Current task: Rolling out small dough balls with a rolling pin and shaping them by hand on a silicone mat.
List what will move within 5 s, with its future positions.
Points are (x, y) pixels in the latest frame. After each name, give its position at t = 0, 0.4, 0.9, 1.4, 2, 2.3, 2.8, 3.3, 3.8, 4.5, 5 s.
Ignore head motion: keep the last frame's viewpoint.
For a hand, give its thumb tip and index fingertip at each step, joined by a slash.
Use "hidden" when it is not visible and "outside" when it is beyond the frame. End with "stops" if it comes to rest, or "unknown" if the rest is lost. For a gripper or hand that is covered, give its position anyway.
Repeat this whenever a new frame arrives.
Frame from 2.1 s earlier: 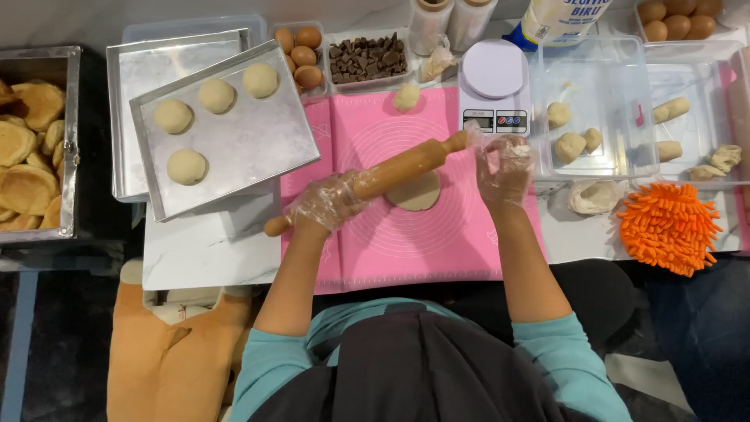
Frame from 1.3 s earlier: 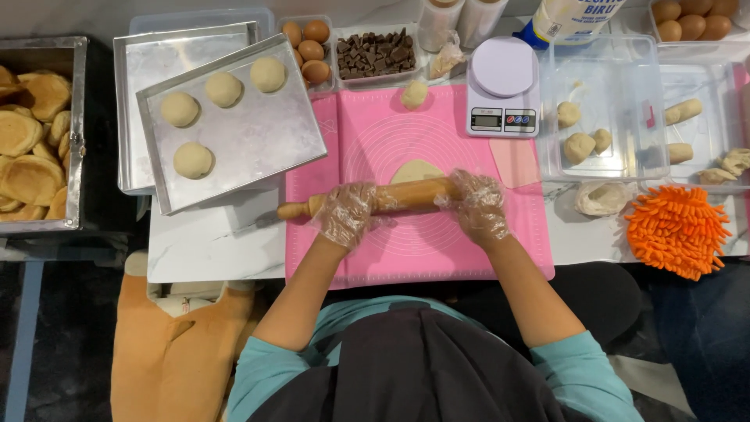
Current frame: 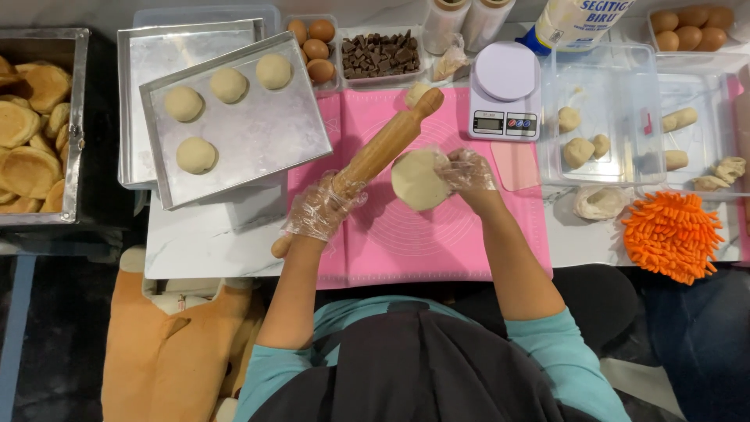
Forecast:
wooden rolling pin: (361, 169) (383, 180) (396, 179) (401, 205) (370, 168) (363, 166) (373, 176) (396, 175) (398, 198) (370, 160) (358, 164)
left hand: (361, 200)/(339, 172) (377, 202)/(365, 173) (388, 206)/(381, 167) (398, 218)/(384, 197) (362, 202)/(349, 168) (354, 199)/(337, 167) (367, 209)/(358, 168) (383, 200)/(380, 165) (397, 224)/(381, 188) (359, 195)/(343, 167) (355, 199)/(334, 172)
right hand: (436, 172)/(442, 161) (478, 158)/(493, 150) (449, 170)/(448, 156) (467, 206)/(467, 200) (421, 170)/(424, 163) (420, 183)/(426, 176) (473, 163)/(489, 163) (450, 164)/(450, 150) (456, 204)/(461, 184) (433, 181)/(429, 157) (419, 173)/(430, 152)

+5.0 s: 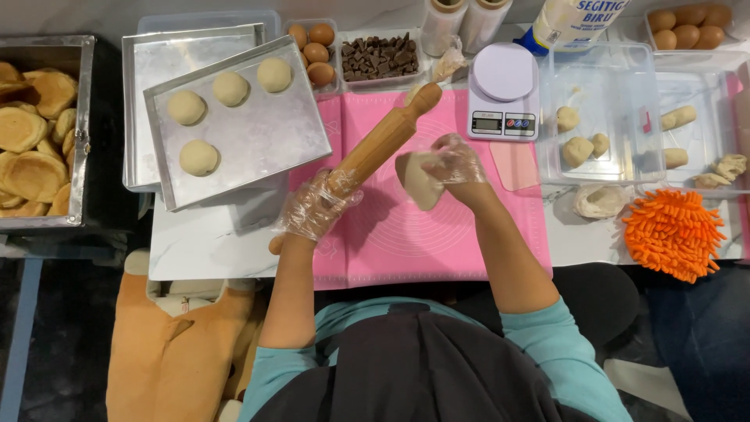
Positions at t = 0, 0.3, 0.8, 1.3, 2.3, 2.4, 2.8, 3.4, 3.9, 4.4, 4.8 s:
wooden rolling pin: (359, 164) (367, 169) (397, 174) (398, 202) (360, 157) (361, 158) (386, 176) (392, 191) (398, 211) (372, 160) (362, 164)
left hand: (355, 198)/(335, 172) (358, 201)/(342, 170) (390, 197)/(383, 168) (379, 214)/(369, 188) (353, 197)/(327, 169) (353, 198)/(332, 170) (379, 205)/(368, 176) (383, 219)/(367, 191) (384, 237)/(375, 209) (361, 200)/(348, 172) (354, 199)/(338, 173)
right hand: (419, 172)/(430, 152) (450, 178)/(466, 167) (448, 157)/(451, 144) (452, 209)/(449, 186) (422, 165)/(428, 161) (431, 176)/(439, 174) (460, 142)/(473, 134) (445, 183)/(440, 161) (458, 217)/(457, 208) (427, 173)/(425, 157) (411, 181)/(419, 173)

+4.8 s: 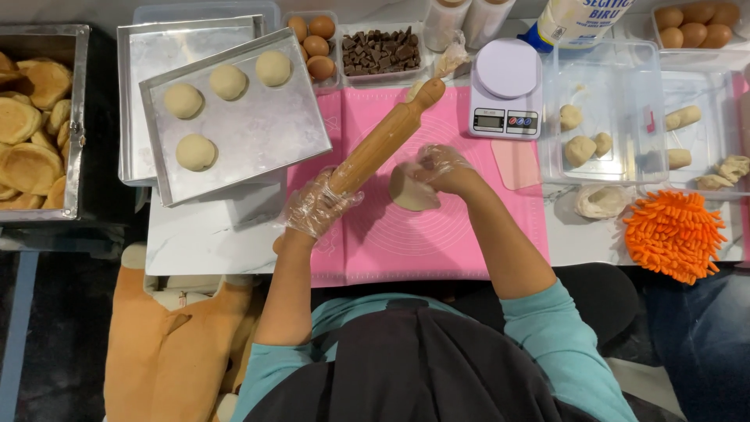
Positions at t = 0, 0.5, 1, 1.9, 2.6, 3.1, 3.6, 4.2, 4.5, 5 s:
wooden rolling pin: (363, 162) (382, 173) (395, 179) (385, 151) (372, 155) (396, 165) (407, 165) (406, 199) (409, 190) (409, 156)
flattened dough disc: (416, 186) (423, 184) (423, 184) (421, 184) (447, 162) (436, 182) (436, 182) (439, 189) (440, 177) (434, 159)
left hand: (355, 197)/(339, 171) (375, 203)/(365, 169) (385, 205)/(380, 172) (372, 191)/(359, 162) (364, 193)/(348, 164) (389, 193)/(382, 162) (397, 187)/(390, 156) (392, 220)/(389, 192) (405, 211)/(393, 184) (391, 153)/(385, 144)
right hand: (413, 179)/(421, 170) (477, 159)/(488, 158) (447, 159)/(444, 148) (438, 179)/(439, 164) (430, 186)/(421, 171) (481, 137)/(491, 132) (460, 170)/(467, 154) (465, 214)/(473, 194) (480, 190)/(485, 179) (467, 156)/(456, 143)

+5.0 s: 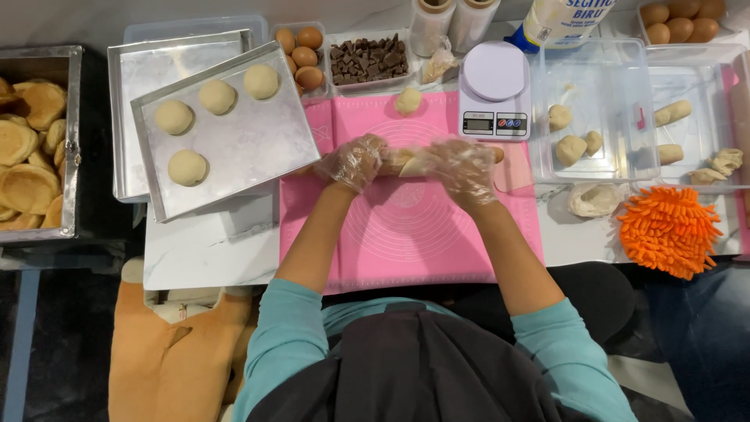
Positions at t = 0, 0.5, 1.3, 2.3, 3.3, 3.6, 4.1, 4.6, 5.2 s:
wooden rolling pin: (398, 162) (405, 160) (371, 152) (381, 186) (388, 219) (362, 158) (343, 161) (383, 177) (389, 186)
flattened dough disc: (420, 165) (428, 187) (422, 183) (408, 199) (408, 199) (408, 205) (405, 191) (414, 185) (414, 185)
left hand: (382, 158)/(376, 150) (393, 168)/(387, 147) (375, 204)/(362, 179) (379, 219)/(371, 184) (370, 247)/(365, 215) (355, 202)/(337, 175) (347, 204)/(326, 185) (374, 206)/(368, 174) (382, 213)/(377, 178)
right hand: (455, 160)/(443, 147) (418, 200)/(430, 206) (423, 169)/(436, 159) (443, 148)/(448, 135) (508, 186)/(495, 189) (415, 184)/(415, 177) (413, 178)/(422, 167) (478, 150)/(494, 145) (450, 179)/(448, 159)

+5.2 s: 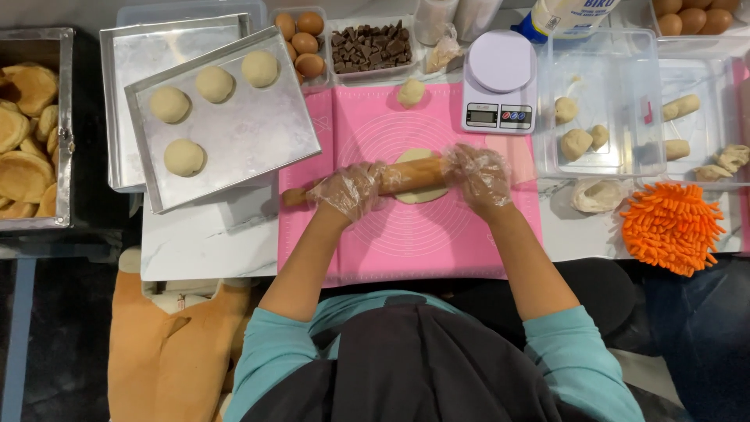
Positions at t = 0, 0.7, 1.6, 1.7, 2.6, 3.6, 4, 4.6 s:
wooden rolling pin: (393, 178) (395, 194) (352, 159) (354, 163) (396, 180) (355, 160) (343, 164) (384, 168)
left hand: (385, 205)/(381, 170) (374, 207)/(364, 174) (345, 193)/(326, 162) (348, 195)/(331, 164) (388, 205)/(379, 178) (345, 199)/(330, 169) (340, 199)/(318, 173) (375, 197)/(365, 163)
right hand: (455, 171)/(454, 152) (522, 167)/(508, 163) (426, 163)/(436, 161) (444, 196)/(450, 192) (456, 175)/(459, 152) (431, 171)/(437, 165) (417, 162)/(424, 153) (477, 152)/(487, 143)

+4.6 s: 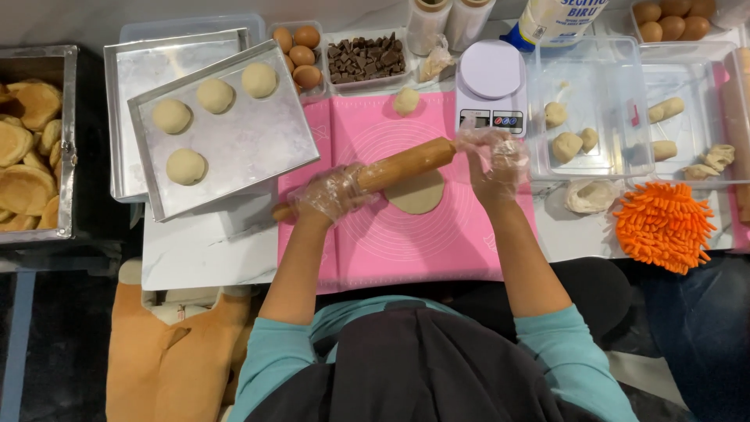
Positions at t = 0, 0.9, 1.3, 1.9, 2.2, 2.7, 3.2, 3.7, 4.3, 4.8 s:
wooden rolling pin: (381, 175) (392, 202) (376, 190) (347, 171) (348, 171) (387, 170) (395, 196) (391, 211) (347, 157) (341, 161)
flattened dough disc: (415, 189) (415, 189) (415, 189) (407, 191) (410, 184) (414, 190) (414, 190) (414, 190) (412, 191) (403, 172)
left hand: (372, 203)/(362, 171) (377, 219)/(370, 189) (363, 210)/(352, 180) (342, 203)/(322, 176) (341, 203)/(324, 174) (378, 200)/(367, 174) (385, 223)/(375, 195) (387, 224)/(373, 206) (340, 193)/(326, 177) (343, 200)/(318, 175)
right hand: (471, 159)/(481, 150) (457, 200)/(456, 185) (490, 178)/(484, 175) (403, 181)/(413, 174) (427, 185)/(440, 187) (446, 147)/(455, 132) (457, 194)/(456, 169) (509, 189)/(507, 183) (412, 190)/(430, 179) (418, 168)/(416, 156)

